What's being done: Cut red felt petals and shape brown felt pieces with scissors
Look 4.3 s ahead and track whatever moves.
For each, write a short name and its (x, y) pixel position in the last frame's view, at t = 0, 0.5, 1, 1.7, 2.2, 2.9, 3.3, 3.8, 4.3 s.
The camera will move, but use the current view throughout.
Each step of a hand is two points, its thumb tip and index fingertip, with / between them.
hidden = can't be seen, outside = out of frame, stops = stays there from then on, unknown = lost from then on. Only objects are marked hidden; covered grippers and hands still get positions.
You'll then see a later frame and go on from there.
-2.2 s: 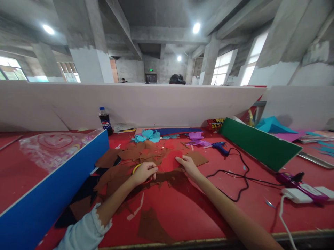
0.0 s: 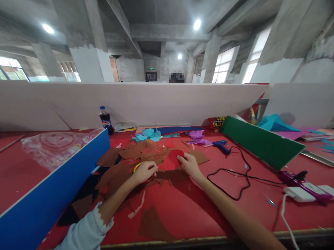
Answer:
red felt petal: (174, 159) (167, 168) (166, 163) (169, 160) (171, 158) (174, 154) (174, 155) (173, 158) (174, 159)
scissors with yellow and red handles: (140, 168) (140, 168) (140, 168) (148, 172) (149, 168) (153, 163) (153, 164) stops
left hand: (157, 167)/(157, 173) (160, 168)/(157, 173) (160, 166)/(155, 171) (152, 166)/(150, 167) (149, 169)/(145, 165) (148, 169)/(155, 160) (149, 170)/(155, 161) (151, 170)/(154, 165) (150, 171)/(155, 167)
right hand: (179, 157)/(180, 162) (172, 163)/(170, 163) (169, 168)/(169, 170) (172, 164)/(173, 168) (174, 162)/(175, 166) (176, 159)/(177, 162) (176, 160)/(178, 164) stops

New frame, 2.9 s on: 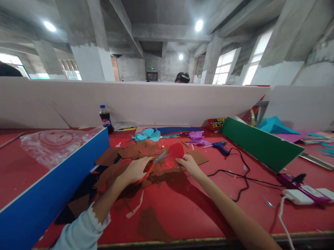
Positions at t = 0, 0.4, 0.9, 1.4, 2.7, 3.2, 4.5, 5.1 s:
red felt petal: (174, 154) (173, 155) (173, 158) (173, 159) (175, 160) (175, 158) (178, 163) (178, 163)
scissors with yellow and red handles: (152, 163) (152, 163) (152, 165) (152, 166) (154, 169) (154, 167) (156, 171) (153, 170)
left hand: (147, 169)/(154, 160) (148, 170)/(154, 161) (149, 170)/(153, 164) (149, 171)/(154, 166) (150, 174)/(152, 175) (150, 173)/(155, 170) (152, 175)/(154, 175) (149, 174)/(154, 168)
right hand: (176, 159)/(176, 162) (175, 160)/(177, 164) (175, 161)/(177, 165) (176, 162)/(177, 165) (179, 164)/(179, 166) (178, 162)/(179, 165) (183, 165)/(184, 168) (185, 159)/(185, 161)

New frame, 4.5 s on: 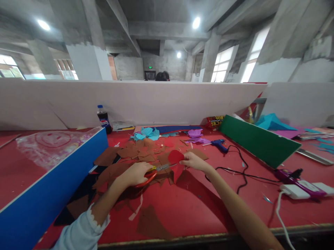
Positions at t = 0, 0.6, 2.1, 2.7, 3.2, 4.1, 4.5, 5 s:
red felt petal: (177, 161) (177, 161) (172, 163) (171, 163) (170, 163) (170, 165) (171, 164) (173, 162)
right hand: (182, 163)/(184, 166) (184, 157)/(184, 160) (178, 158)/(178, 160) (178, 158)/(178, 160) (177, 158)/(176, 160) (177, 160)/(175, 161) (177, 159)/(176, 160) (179, 156)/(179, 159)

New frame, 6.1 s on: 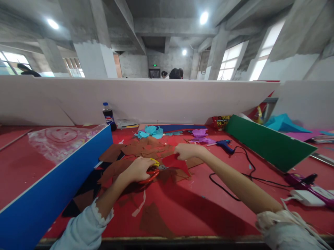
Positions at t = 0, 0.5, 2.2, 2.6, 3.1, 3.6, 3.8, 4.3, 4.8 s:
red felt petal: (174, 162) (174, 162) (177, 157) (169, 157) (168, 160) (171, 154) (171, 154) (166, 162) (163, 161)
scissors with yellow and red handles: (157, 169) (158, 169) hidden (149, 162) (146, 163) (146, 163) (146, 163) (139, 169) (139, 169)
right hand: (181, 157)/(179, 159) (181, 158)/(179, 159) (183, 153)/(183, 156) (172, 160)/(172, 163) (171, 163)/(173, 165) (173, 160)/(175, 164) (174, 160)/(174, 164) (169, 166)/(170, 169) (170, 164)/(171, 169)

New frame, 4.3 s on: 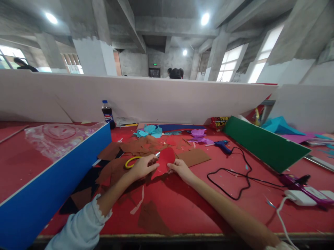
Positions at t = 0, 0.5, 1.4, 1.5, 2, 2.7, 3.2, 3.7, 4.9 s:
red felt petal: (165, 160) (162, 159) (155, 158) stops
jagged brown felt scrap: hidden hidden (171, 156) (171, 156) (171, 156) (171, 157) (169, 162) (170, 163) (171, 172)
rounded brown felt piece: hidden hidden (132, 148) (132, 148) (131, 147) (131, 144) (150, 160) (159, 172) (162, 164)
left hand: (158, 165)/(157, 162) (155, 161)/(153, 167) (128, 149)/(129, 144) (127, 150)/(129, 144) (123, 152)/(126, 149) (123, 143)/(128, 140) (146, 154)/(149, 154) (156, 164)/(158, 155) (150, 164)/(158, 157)
right hand: (167, 165)/(168, 168) (168, 163)/(169, 169) (176, 156)/(179, 158) (176, 156)/(179, 158) (175, 158)/(176, 159) (175, 158)/(176, 159) (171, 159)/(172, 163) (169, 164)/(168, 167) (170, 163)/(169, 166)

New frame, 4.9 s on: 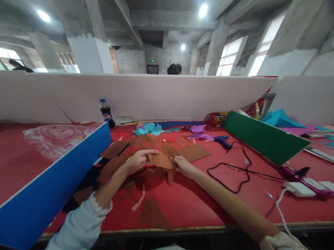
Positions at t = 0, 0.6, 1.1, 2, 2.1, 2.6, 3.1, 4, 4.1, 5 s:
jagged brown felt scrap: (171, 168) (168, 165) (168, 175) (168, 176) (168, 175) (167, 174) hidden hidden hidden hidden
rounded brown felt piece: (161, 160) (153, 169) (163, 166) (163, 167) (163, 165) (160, 163) (146, 147) hidden hidden hidden
left hand: (150, 161)/(158, 154) (156, 159)/(157, 162) (159, 163)/(153, 168) (159, 162)/(153, 167) (159, 161)/(154, 165) (158, 158)/(154, 162) (136, 143)/(134, 133) (115, 146)/(113, 145) (115, 146)/(114, 145) (126, 146)/(128, 147)
right hand: (169, 159)/(169, 162) (168, 160)/(168, 163) (166, 162)/(162, 163) (167, 163)/(163, 163) (168, 163)/(163, 163) (167, 166)/(163, 166) (167, 164)/(164, 167) (168, 154)/(164, 158) (169, 151)/(164, 154) unknown

